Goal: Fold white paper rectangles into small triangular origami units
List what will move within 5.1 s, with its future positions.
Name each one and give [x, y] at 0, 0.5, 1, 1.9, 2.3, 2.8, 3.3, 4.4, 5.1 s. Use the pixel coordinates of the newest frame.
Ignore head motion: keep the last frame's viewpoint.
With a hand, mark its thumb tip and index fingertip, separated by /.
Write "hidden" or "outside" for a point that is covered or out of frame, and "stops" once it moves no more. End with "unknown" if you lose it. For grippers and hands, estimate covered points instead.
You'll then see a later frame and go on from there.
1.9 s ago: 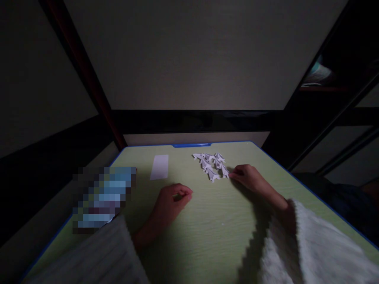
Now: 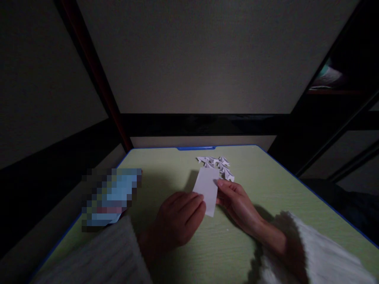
white paper rectangle: [205, 190] [198, 195] [192, 197] [200, 194] [200, 194] [201, 198] [201, 198] [202, 200] [204, 200]
left hand: [199, 214]/[208, 211] [198, 202]/[199, 203] [193, 192]/[188, 191] [199, 194]/[198, 201] [200, 195]/[195, 203] [197, 191]/[197, 196] [197, 192]/[197, 196] [198, 194]/[197, 201] [199, 194]/[198, 202]
right hand: [216, 181]/[212, 189] [207, 196]/[206, 207] [205, 197]/[205, 196] [203, 196]/[208, 189] [204, 194]/[206, 192] [202, 198]/[208, 198] [202, 197]/[208, 199] [204, 196]/[211, 198] [206, 192]/[210, 198]

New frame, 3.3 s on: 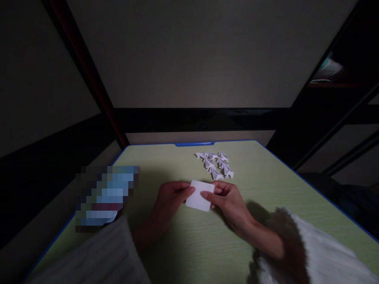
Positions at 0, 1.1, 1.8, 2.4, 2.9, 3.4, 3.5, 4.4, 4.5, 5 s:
white paper rectangle: [200, 195] [201, 197] [203, 196] [204, 195] [198, 191] [208, 215] [206, 223] [207, 221] [204, 230] [222, 198]
left hand: [196, 188]/[196, 192] [197, 191]/[196, 197] [198, 191]/[197, 199] [198, 190]/[196, 201] [192, 187]/[192, 193] [202, 202]/[199, 213] [202, 202]/[195, 215] [202, 202]/[196, 215] [204, 207]/[195, 218] [194, 198]/[191, 209]
right hand: [201, 193]/[207, 195] [203, 192]/[211, 194] [205, 188]/[209, 194] [212, 182]/[211, 192] [203, 187]/[209, 198] [205, 197]/[211, 208] [204, 203]/[209, 215] [206, 195]/[214, 208] [202, 204]/[211, 216] [221, 181]/[227, 189]

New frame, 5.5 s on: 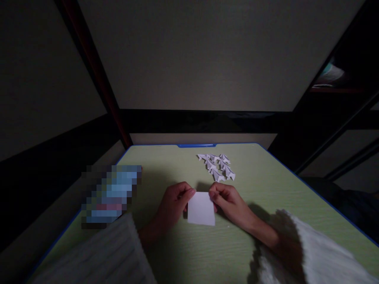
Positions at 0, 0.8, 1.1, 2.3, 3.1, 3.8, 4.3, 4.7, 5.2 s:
white paper rectangle: [201, 208] [194, 193] [197, 199] [193, 189] [201, 195] stops
left hand: [197, 191]/[193, 202] [188, 182]/[186, 190] [193, 187]/[190, 192] [189, 182]/[187, 187] [199, 195]/[198, 197] [202, 192]/[200, 191] stops
right hand: [207, 194]/[212, 203] [207, 202]/[200, 198] [209, 195]/[203, 184] [205, 195]/[200, 191] [207, 188]/[212, 194] [204, 193]/[211, 195] [205, 192]/[211, 196] [205, 192]/[211, 197] [206, 191]/[219, 189]

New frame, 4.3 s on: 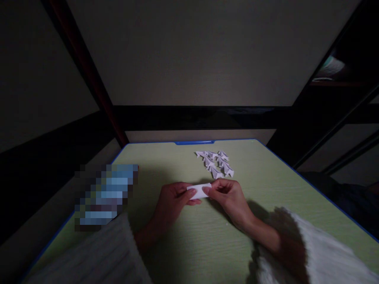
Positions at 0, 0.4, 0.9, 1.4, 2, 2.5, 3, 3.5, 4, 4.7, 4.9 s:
white paper rectangle: [199, 191] [199, 191] [200, 191] [203, 202] [201, 196] [201, 197] [200, 217] [175, 183] [203, 206] [209, 210] [217, 185]
left hand: [199, 190]/[199, 189] [199, 189]/[199, 190] [198, 190]/[198, 192] [204, 203]/[203, 212] [201, 196]/[199, 205] [203, 201]/[199, 215] [202, 196]/[195, 213] [172, 172]/[169, 183] [202, 200]/[199, 214] [199, 204]/[197, 216] [193, 193]/[187, 207]
right hand: [204, 190]/[209, 194] [203, 190]/[210, 195] [204, 190]/[218, 187] [203, 193]/[207, 182] [203, 189]/[210, 203] [204, 188]/[207, 199] [196, 202]/[197, 215] [206, 187]/[208, 200] [206, 194]/[210, 208] [209, 191]/[216, 204] [219, 176]/[223, 183]

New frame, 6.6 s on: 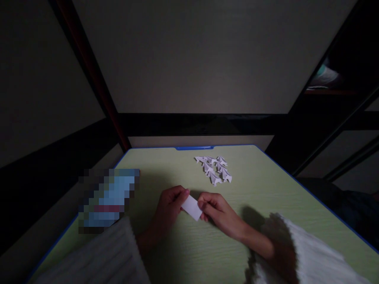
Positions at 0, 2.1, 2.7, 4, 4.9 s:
white paper rectangle: [192, 207] [197, 205] [198, 197] [189, 193] [200, 213]
left hand: [192, 191]/[186, 205] [205, 214]/[201, 218] [193, 192]/[194, 194] [182, 181]/[172, 173] [199, 202]/[195, 196]
right hand: [196, 204]/[200, 213] [194, 230]/[203, 227] [200, 201]/[198, 210] [197, 206]/[210, 215] [204, 191]/[213, 203]

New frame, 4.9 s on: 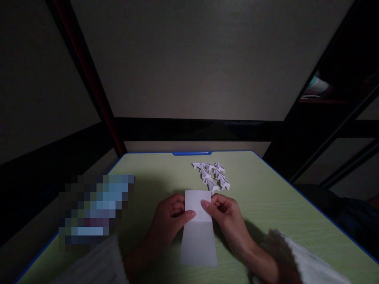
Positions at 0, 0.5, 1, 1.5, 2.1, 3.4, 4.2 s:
white paper rectangle: [198, 225] [203, 227] [198, 223] [200, 230] [200, 229] [199, 232] [200, 245]
left hand: [197, 212]/[193, 206] [196, 210]/[197, 210] [190, 201]/[193, 207] [186, 200]/[185, 205] [189, 199]/[192, 204] [185, 197]/[189, 202] [188, 204]/[187, 217]
right hand: [203, 200]/[212, 213] [198, 207]/[205, 212] [202, 213]/[189, 200] [206, 217]/[190, 207] [207, 218]/[190, 211] [206, 219]/[188, 214] [189, 222]/[201, 234]

